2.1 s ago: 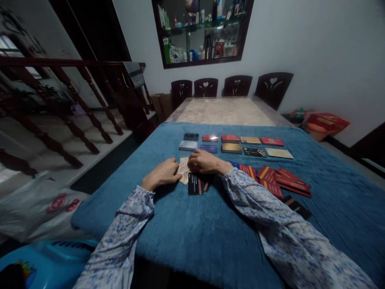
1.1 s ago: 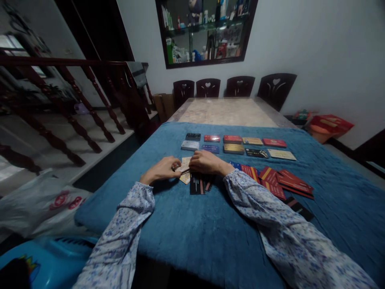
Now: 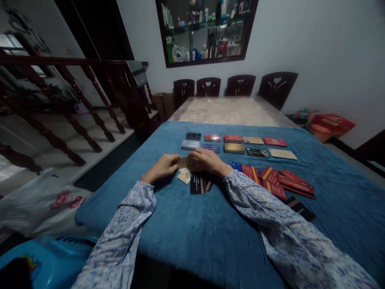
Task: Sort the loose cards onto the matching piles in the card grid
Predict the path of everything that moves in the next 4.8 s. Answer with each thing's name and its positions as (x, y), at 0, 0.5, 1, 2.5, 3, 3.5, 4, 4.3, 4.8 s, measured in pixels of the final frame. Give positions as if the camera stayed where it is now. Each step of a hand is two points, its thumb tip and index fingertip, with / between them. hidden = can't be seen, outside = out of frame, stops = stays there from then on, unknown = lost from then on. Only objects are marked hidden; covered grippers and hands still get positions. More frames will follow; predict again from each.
beige printed card: (184, 162) (184, 159) (184, 160) (187, 158) (198, 156) (215, 155) (237, 154) (251, 152) (267, 149)
left hand: (177, 166)/(183, 165) (178, 165)/(184, 154) (178, 166)/(180, 159) (181, 165)/(183, 159) (191, 162)/(192, 158) (207, 161)/(209, 156) (226, 160)/(228, 155) (239, 158)/(244, 152) (255, 155)/(255, 150)
right hand: (193, 159)/(189, 158) (194, 161)/(187, 155) (193, 164)/(189, 157) (196, 163)/(197, 159) (208, 161)/(208, 158) (225, 161)/(226, 157) (248, 160)/(248, 158) (264, 159)/(265, 157) (281, 156)/(279, 153)

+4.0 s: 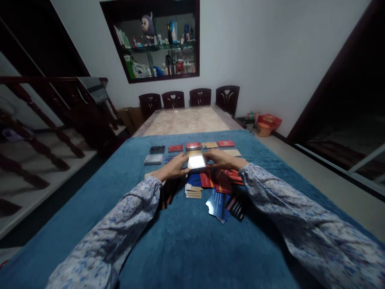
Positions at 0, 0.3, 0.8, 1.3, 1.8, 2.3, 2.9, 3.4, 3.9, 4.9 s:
beige printed card: (197, 162) (209, 158) (222, 153) (229, 150) (230, 151) (230, 151) (231, 151) stops
left hand: (188, 170)/(190, 165) (200, 165)/(203, 159) (213, 160)/(213, 156) (221, 156)/(220, 153) (221, 156)/(220, 155) (220, 156)/(221, 156) (222, 155)/(222, 154) (218, 152)/(220, 150) (189, 157)/(192, 157) (147, 180)/(150, 182)
right hand: (206, 166)/(206, 164) (219, 162)/(219, 161) (231, 157)/(230, 155) (236, 155)/(234, 152) (237, 156)/(235, 154) (238, 155)/(235, 155) (238, 156)/(235, 154) (232, 147)/(230, 150) (210, 153)/(207, 155) (169, 171)/(167, 173)

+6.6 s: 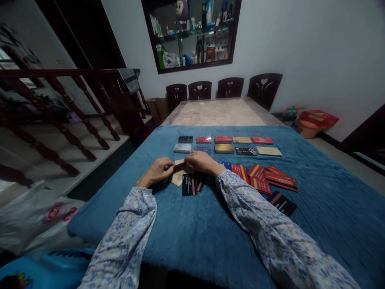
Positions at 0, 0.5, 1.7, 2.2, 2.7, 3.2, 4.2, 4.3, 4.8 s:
beige printed card: (180, 166) (180, 163) (178, 163) (180, 162) (183, 161) (194, 159) (239, 153) (242, 153) (259, 149)
left hand: (173, 167)/(176, 170) (172, 163)/(175, 163) (173, 169)/(176, 159) (175, 169)/(177, 159) (177, 168)/(180, 159) (185, 166)/(189, 159) (225, 159)/(227, 154) (228, 159)/(231, 152) (243, 156)/(242, 152)
right hand: (189, 163)/(185, 165) (188, 160)/(185, 160) (189, 167)/(183, 161) (189, 166)/(186, 160) (192, 165)/(191, 162) (203, 163)/(203, 161) (245, 159)/(243, 157) (248, 159)/(246, 156) (262, 156)/(262, 154)

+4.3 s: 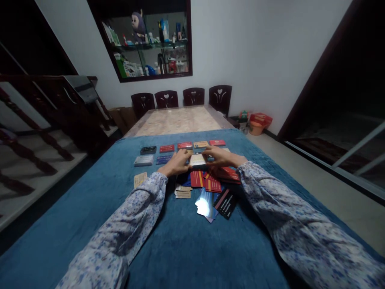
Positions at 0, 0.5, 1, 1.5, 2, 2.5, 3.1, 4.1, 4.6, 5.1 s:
beige printed card: (197, 160) (211, 155) (219, 149) (221, 149) (221, 150) stops
black card with stripe: (146, 199) (146, 199) (146, 199) (146, 199) (146, 199) (146, 199) (146, 199) (146, 199) (146, 199) (153, 195)
left hand: (190, 166)/(192, 159) (203, 162)/(202, 158) (213, 156)/(212, 152) (214, 155)/(214, 155) (212, 156)/(214, 157) (213, 156)/(214, 157) (207, 153)/(210, 151) (166, 167)/(168, 170) (154, 189)/(144, 194) (156, 198)/(152, 196)
right hand: (207, 164)/(205, 161) (218, 159)/(217, 158) (227, 154)/(225, 152) (229, 153)/(228, 154) (228, 153)/(224, 154) (227, 154)/(225, 155) (225, 152)/(222, 148) (186, 158)/(185, 161) (170, 173)/(167, 176) (162, 187)/(157, 185)

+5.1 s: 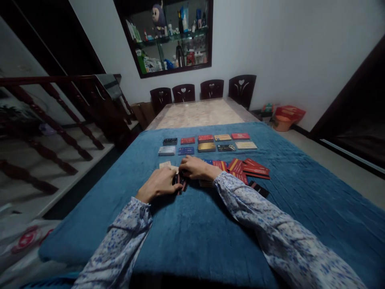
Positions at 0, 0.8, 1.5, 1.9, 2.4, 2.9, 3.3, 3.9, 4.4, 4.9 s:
black card with stripe: (178, 181) (177, 176) (179, 176) (177, 173) (176, 167) (174, 165) (175, 165) (177, 166) (177, 163) (172, 153)
left hand: (179, 184)/(175, 182) (179, 181)/(177, 179) (179, 182)/(176, 185) (171, 174)/(171, 181) (167, 172)/(175, 168) (166, 172)/(172, 164) (169, 174)/(173, 166) (172, 173)/(175, 164) (171, 170)/(175, 162) (166, 161)/(172, 154)
right hand: (184, 175)/(179, 173) (187, 177)/(181, 174) (187, 176)/(181, 174) (183, 166)/(181, 169) (185, 162)/(178, 160) (187, 167)/(180, 160) (186, 169)/(179, 160) (187, 171)/(183, 160) (185, 169)/(184, 160) (181, 160)/(180, 153)

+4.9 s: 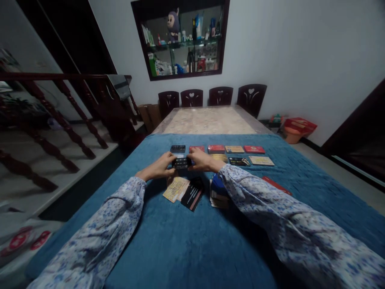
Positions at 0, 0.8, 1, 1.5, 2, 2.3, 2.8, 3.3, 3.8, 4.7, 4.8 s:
black card with stripe: (181, 162) (178, 149) stops
left hand: (174, 170)/(180, 162) (170, 155)/(176, 150) (170, 153)/(176, 149) (171, 152)/(176, 149) (170, 153)/(176, 150) (170, 153)/(176, 149) (168, 151)/(175, 144) (171, 153)/(173, 155) (174, 167)/(177, 170) (191, 194)/(189, 192) (194, 199)/(190, 193)
right hand: (189, 169)/(189, 162) (184, 154)/(184, 150) (184, 153)/(184, 149) (184, 152)/(183, 149) (185, 153)/(182, 149) (185, 153)/(182, 149) (187, 149)/(183, 146) (187, 150)/(184, 152) (191, 163)/(187, 165) (202, 187)/(192, 186) (203, 189)/(192, 187)

